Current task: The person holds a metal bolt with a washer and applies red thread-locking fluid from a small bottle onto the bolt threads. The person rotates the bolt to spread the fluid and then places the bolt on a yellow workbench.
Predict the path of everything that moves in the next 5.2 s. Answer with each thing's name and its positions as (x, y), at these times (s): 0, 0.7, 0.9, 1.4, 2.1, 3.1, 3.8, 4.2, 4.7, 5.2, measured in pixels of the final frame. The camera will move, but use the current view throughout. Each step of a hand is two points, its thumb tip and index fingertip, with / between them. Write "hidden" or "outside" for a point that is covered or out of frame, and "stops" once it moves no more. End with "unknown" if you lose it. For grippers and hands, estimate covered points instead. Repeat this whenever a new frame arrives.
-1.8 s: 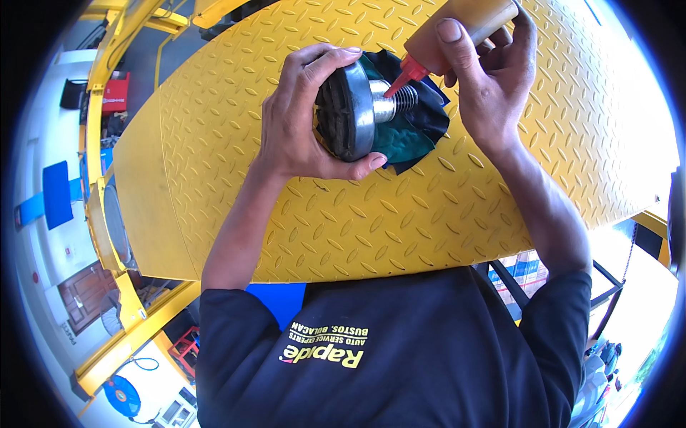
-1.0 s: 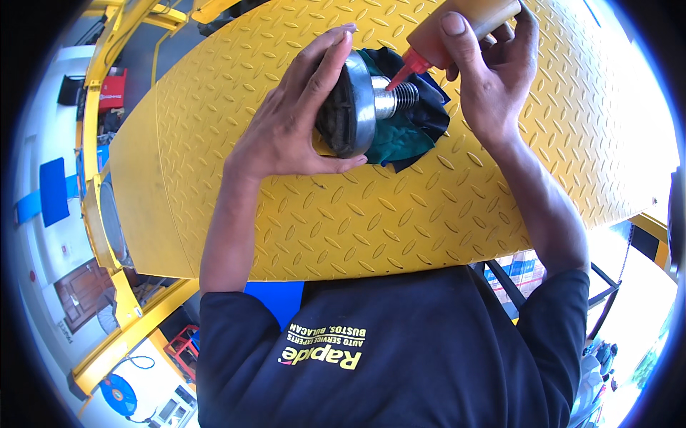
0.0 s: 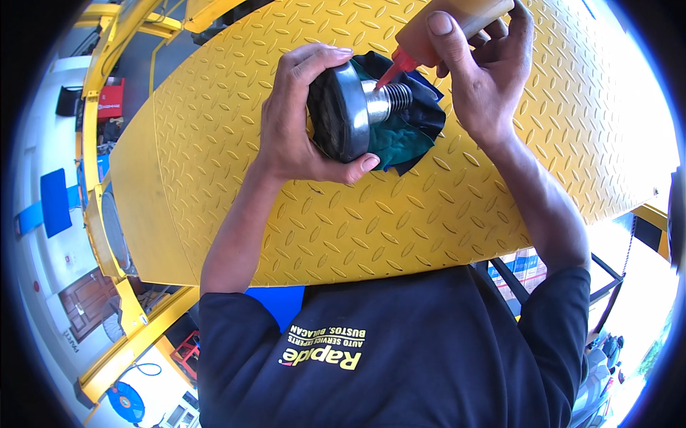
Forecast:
left hand: (373, 152)/(345, 53) (381, 165)/(351, 57) (378, 171)/(361, 63) (369, 156)/(347, 53) (377, 150)/(337, 40) (364, 149)/(354, 58) (371, 144)/(338, 40) (377, 150)/(345, 43) (380, 165)/(351, 42) (368, 156)/(346, 38)
right hand: (441, 15)/outside (444, 34)/outside (444, 41)/outside (442, 31)/outside (440, 20)/outside (447, 25)/outside stops

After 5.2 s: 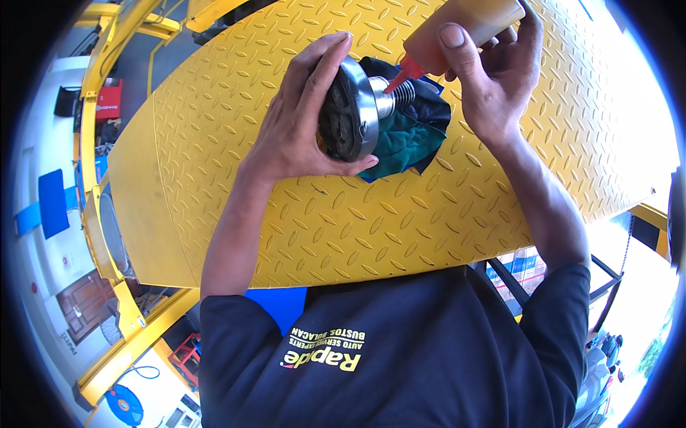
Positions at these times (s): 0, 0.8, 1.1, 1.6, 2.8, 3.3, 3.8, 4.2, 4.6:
black round rubber pad with threaded metal bolt: (364, 106) (361, 98) (362, 96) (362, 96) (361, 93) (363, 98) (359, 89) (358, 82) (356, 79)
left hand: (372, 156)/(354, 39) (383, 142)/(344, 42) (384, 144)/(350, 38) (386, 154)/(347, 33) (377, 175)/(359, 40) (373, 148)/(352, 37) (380, 141)/(334, 33) (379, 129)/(329, 28) (377, 116)/(328, 25)
right hand: (451, 29)/outside (449, 32)/outside (450, 26)/outside (452, 30)/outside (452, 47)/outside (457, 37)/outside (451, 41)/outside (445, 46)/outside (440, 51)/outside

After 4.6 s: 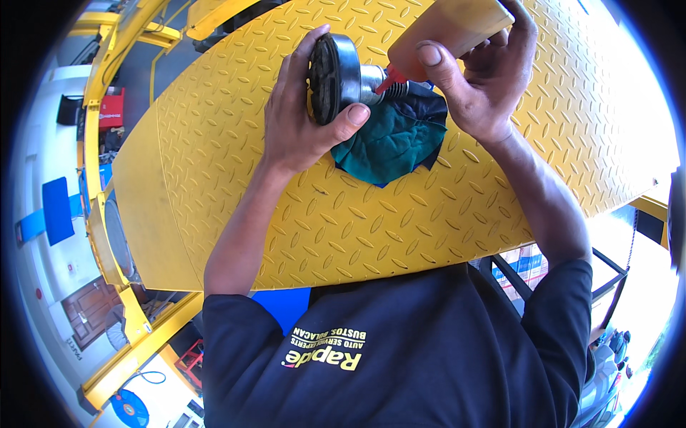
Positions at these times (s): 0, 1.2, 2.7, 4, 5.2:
black round rubber pad with threaded metal bolt: (350, 81) (350, 81) (113, 144) (135, 52) (105, 58)
orange squeeze bottle with red nozzle: (444, 35) (427, 26) (435, 19) (426, 19) (426, 19)
left hand: (372, 116)/(322, 31) (370, 138)/(321, 29) unknown
right hand: (427, 50)/outside (431, 8)/outside (457, 21)/(434, 23) (387, 131)/(378, 108) (394, 118)/(384, 100)

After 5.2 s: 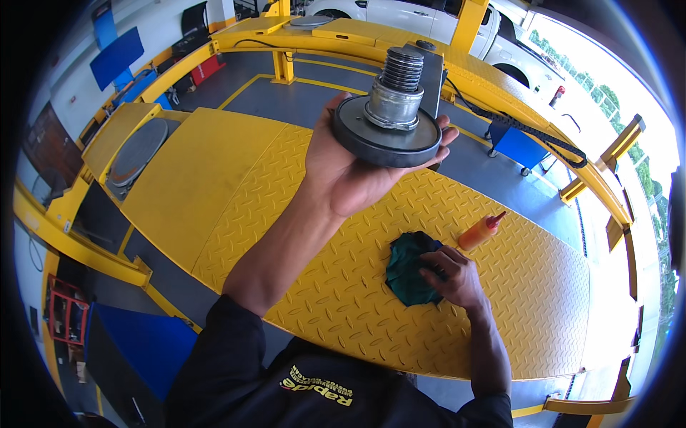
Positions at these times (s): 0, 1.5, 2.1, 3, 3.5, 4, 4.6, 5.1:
black round rubber pad with threaded metal bolt: (390, 116) (395, 125) (400, 119) (412, 82) (413, 107) (405, 115) (397, 110) (419, 125)
left hand: (348, 90)/(425, 97) (366, 111)/(427, 119) (365, 90)/(421, 114) (386, 56)/(389, 71) (394, 89)/(395, 102) (389, 100)/(386, 115) (345, 92)/(348, 102) (371, 98)/(369, 104)
right hand: (424, 272)/(426, 258) (416, 264)/(421, 253) (426, 216)/(455, 189) (430, 53)/(431, 66) (418, 99)/(429, 102) (411, 97)/(420, 106) (377, 113)/(398, 96) (400, 107)/(418, 112)

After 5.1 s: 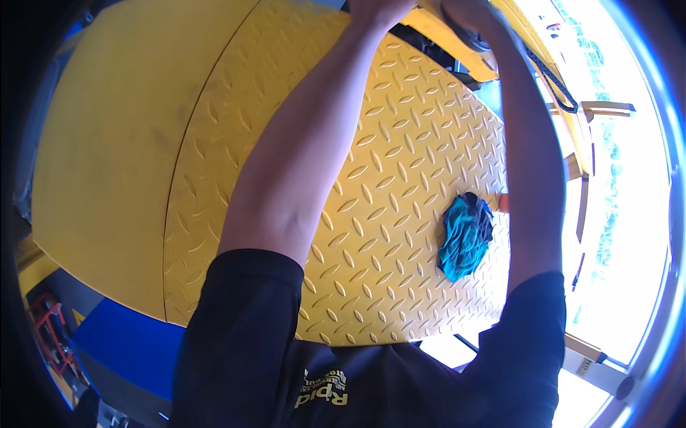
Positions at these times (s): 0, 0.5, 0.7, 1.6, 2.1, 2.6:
black round rubber pad with threaded metal bolt: (467, 28) (486, 33) (508, 52) (495, 30) (471, 18) (443, 6)
right hand: outside/(467, 10) (458, 9)/(461, 5) (473, 17)/(483, 8) (480, 21)/outside outside (437, 120)/(451, 94)

